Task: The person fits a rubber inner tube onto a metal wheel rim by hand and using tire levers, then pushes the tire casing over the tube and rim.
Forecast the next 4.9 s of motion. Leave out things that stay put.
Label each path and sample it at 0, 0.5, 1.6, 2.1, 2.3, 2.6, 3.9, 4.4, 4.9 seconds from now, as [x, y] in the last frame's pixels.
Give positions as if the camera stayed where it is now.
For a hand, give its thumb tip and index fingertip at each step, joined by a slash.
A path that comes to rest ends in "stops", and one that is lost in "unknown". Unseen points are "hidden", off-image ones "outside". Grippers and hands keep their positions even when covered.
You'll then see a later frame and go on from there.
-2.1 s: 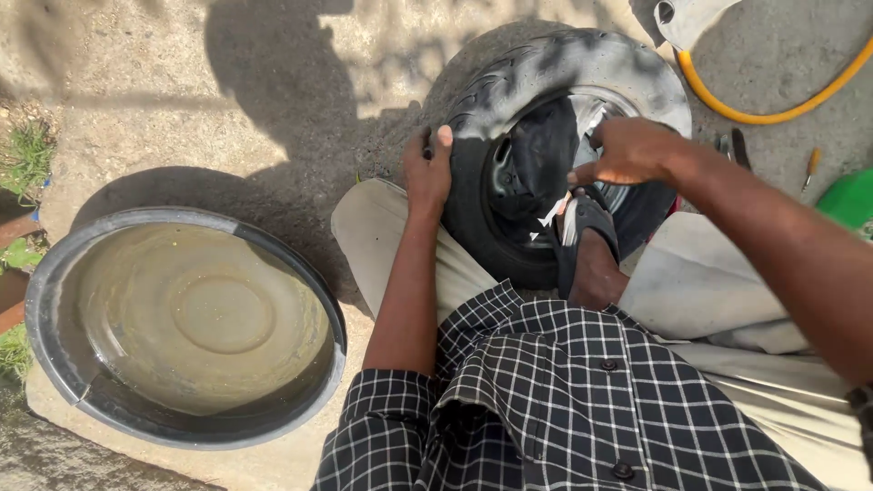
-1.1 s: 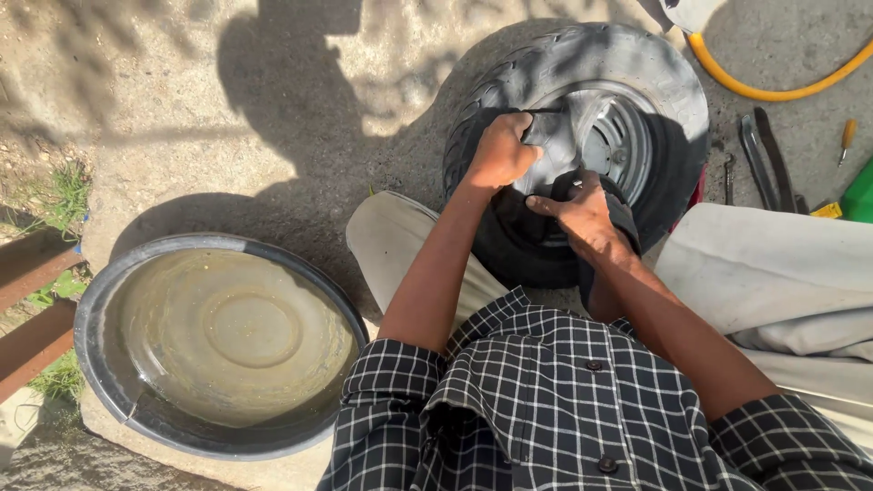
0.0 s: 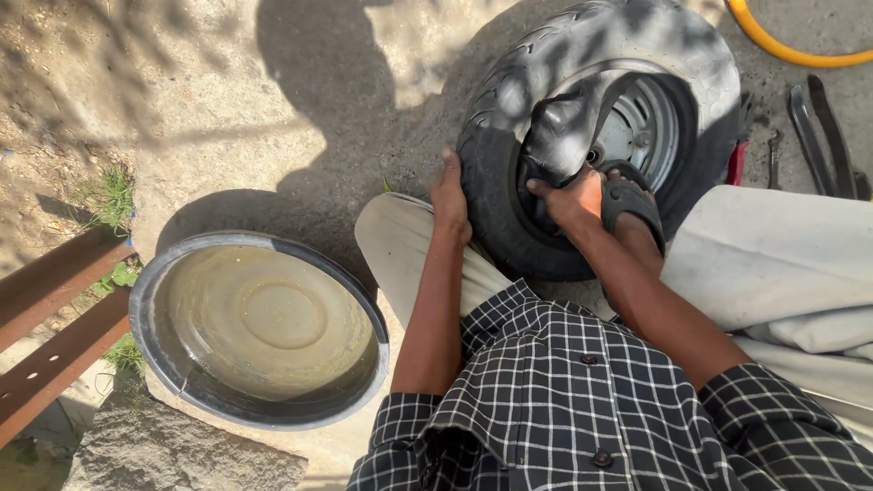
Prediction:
black tire on metal wheel rim: [600, 138] [599, 138] [600, 131] [590, 155] [587, 156] [571, 156] [586, 157] stops
black rubber inner tube: [562, 131] [563, 124] [553, 117] [530, 173] stops
gray rubber sheet piece: [674, 43] [674, 43] [674, 43] [674, 43] [674, 43] [674, 43] outside [516, 111] [509, 91]
left hand: [447, 147]/[463, 158] [452, 150]/[455, 165] [449, 142]/[462, 154] [452, 159]/[447, 156] [456, 175]/[439, 164] [442, 172]/[427, 164] [477, 119]/[446, 101] [505, 140]/[494, 122] [481, 135]/[463, 120]
right hand: [529, 185]/[560, 161] [525, 192]/[537, 184] [516, 151]/[509, 175] [542, 43]/[549, 45] [619, 45]/outside outside [645, 47]/outside [551, 160]/[528, 135] [580, 96]/[541, 61]

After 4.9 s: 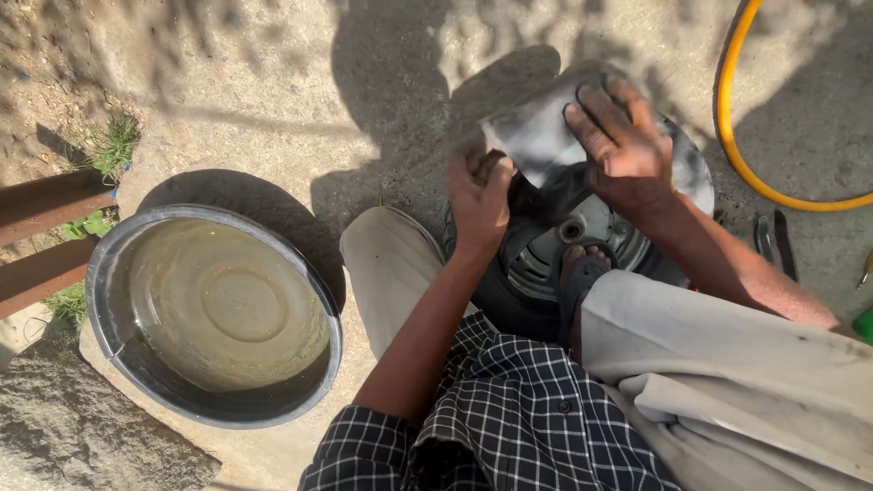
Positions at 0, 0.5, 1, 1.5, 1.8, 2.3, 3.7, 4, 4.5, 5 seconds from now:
black rubber inner tube: [539, 205] [569, 179] [580, 168] [572, 163] [573, 158] hidden hidden hidden hidden hidden
gray rubber sheet piece: [548, 130] [642, 56] [674, 56] [668, 54] [619, 93] [560, 136] [575, 170] [579, 168] [575, 168] [597, 166]
left hand: [503, 164]/[490, 145] [565, 199]/[536, 172] [564, 180]/[549, 172] [562, 190]/[539, 187] [568, 205]/[571, 185] [550, 205]/[544, 172] [560, 201]/[548, 160] [563, 199]/[551, 160] [562, 199]/[547, 165] [576, 169]/[561, 159]
right hand: [599, 153]/[575, 113] [702, 93]/[675, 50] [719, 87]/[706, 55] [711, 90]/[707, 34] [663, 127]/[656, 80] [583, 222]/[560, 185] [592, 198]/[574, 178] [593, 199]/[579, 175] [584, 204]/[569, 177] [586, 203]/[574, 181]

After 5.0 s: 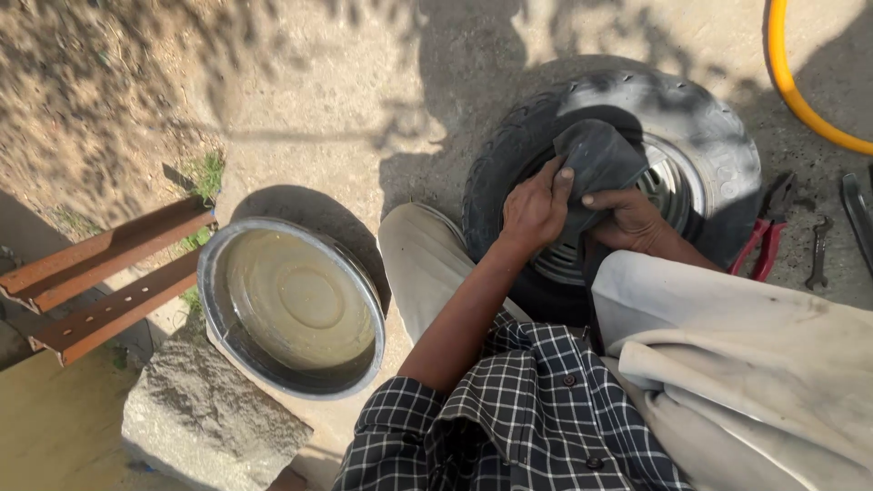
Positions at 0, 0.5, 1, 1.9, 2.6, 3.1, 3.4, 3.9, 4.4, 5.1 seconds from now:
black tire on metal wheel rim: [611, 195] [611, 195] [611, 195] [611, 195] [611, 195] [611, 195] [592, 230] [590, 231] [604, 245] [601, 231]
gray rubber sheet piece: [597, 166] [565, 191] [563, 194] [576, 206] [576, 207] [584, 208] [567, 212] [582, 207] [583, 216] hidden
left hand: [564, 174]/[557, 166] [546, 175]/[529, 185] [548, 191]/[520, 178] [546, 222]/[516, 195] [554, 228]/[533, 217] [552, 246]/[538, 204] [488, 201]/[508, 213] [480, 196]/[519, 197] [508, 198]/[537, 196] [512, 195]/[551, 190]
right hand: [591, 205]/[577, 185] [555, 223]/[534, 222] [557, 212]/[539, 208] [568, 206]/[563, 193] [562, 215]/[571, 186] [568, 226]/[574, 196] [559, 220]/[580, 198] [562, 221]/[579, 211] [569, 228]/[575, 217] [564, 197]/[562, 178]

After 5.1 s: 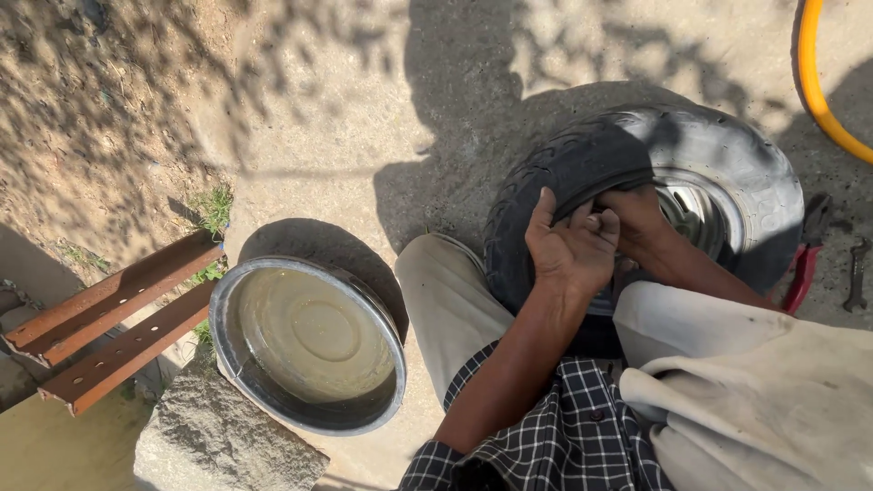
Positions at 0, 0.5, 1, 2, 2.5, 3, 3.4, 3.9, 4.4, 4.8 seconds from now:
black tire on metal wheel rim: [644, 228] [649, 231] [649, 222] [639, 212] [649, 217] [627, 231] [637, 226] [629, 230] [633, 218] [636, 188]
left hand: [543, 188]/[585, 181] [548, 195]/[583, 194] [490, 206]/[492, 202] [510, 213]/[498, 205] [517, 211]/[503, 205] [585, 242]/[599, 238] [580, 208]/[599, 202] [572, 208]/[575, 184] [569, 203]/[575, 181] [566, 188]/[570, 165]
right hand: [596, 184]/[593, 163] [602, 185]/[593, 185] [581, 235]/[569, 223] [571, 257]/[557, 244] [566, 273]/[539, 260] [662, 171]/[666, 131] [647, 98]/[665, 115] [628, 240]/[623, 203] [631, 251]/[657, 187] [627, 199]/[662, 148]

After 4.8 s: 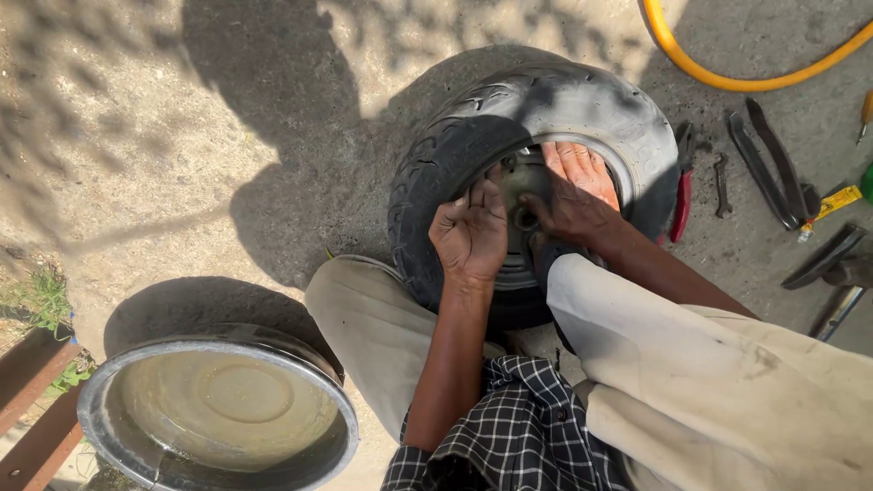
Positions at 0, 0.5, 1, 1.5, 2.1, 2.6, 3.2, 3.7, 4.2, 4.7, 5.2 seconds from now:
black tire on metal wheel rim: [533, 195] [551, 210] [548, 216] [547, 221] [549, 218] [551, 201] [548, 218] [534, 208] [544, 209] [547, 204] [559, 201]
left hand: [465, 204]/[464, 177] [478, 202]/[478, 187] [479, 206]/[481, 180] [474, 194]/[476, 183] [477, 190]/[481, 183] [481, 174]/[481, 169] [481, 185]/[481, 184] [468, 185]/[467, 181] [463, 191]/[475, 171] [463, 194]/[470, 181] [478, 211]/[420, 155]
right hand: [525, 197]/[549, 140] [528, 193]/[558, 167] [538, 190]/[576, 135] [543, 214]/[577, 162] [540, 219]/[560, 171] [527, 185]/[543, 146] [516, 199]/[520, 172] [506, 196]/[502, 161] [513, 216]/[506, 174] [503, 197]/[486, 155] [492, 207]/[486, 148]

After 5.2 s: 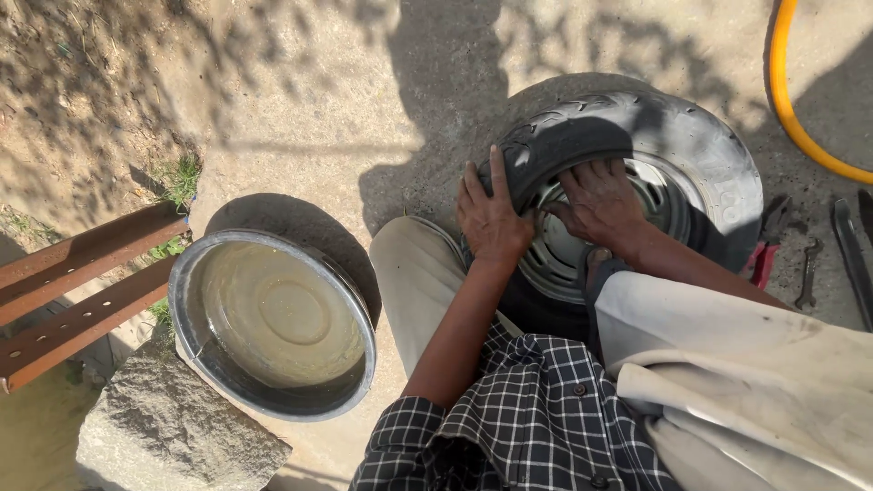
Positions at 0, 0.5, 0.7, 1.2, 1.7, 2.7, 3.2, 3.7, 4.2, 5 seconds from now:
black tire on metal wheel rim: [614, 214] [616, 218] [619, 212] [615, 234] [623, 227] [622, 223] [624, 212] [623, 221] [624, 209] [624, 205]
left hand: [533, 211]/[492, 143] [519, 214]/[489, 158] [522, 210]/[490, 158] [518, 230]/[493, 165] [522, 218]/[492, 158] [522, 236]/[482, 181] [526, 251]/[471, 187] [524, 255]/[474, 189] [522, 248]/[465, 187] [527, 235]/[469, 173]
right hand: [548, 211]/[553, 153] [543, 226]/[535, 183] [538, 216]/[530, 178] [532, 242]/[531, 193] [540, 243]/[527, 201] [536, 248]/[520, 217] [536, 247]/[516, 229] [538, 270]/[517, 236] [558, 287]/[531, 277] [552, 284]/[527, 262]

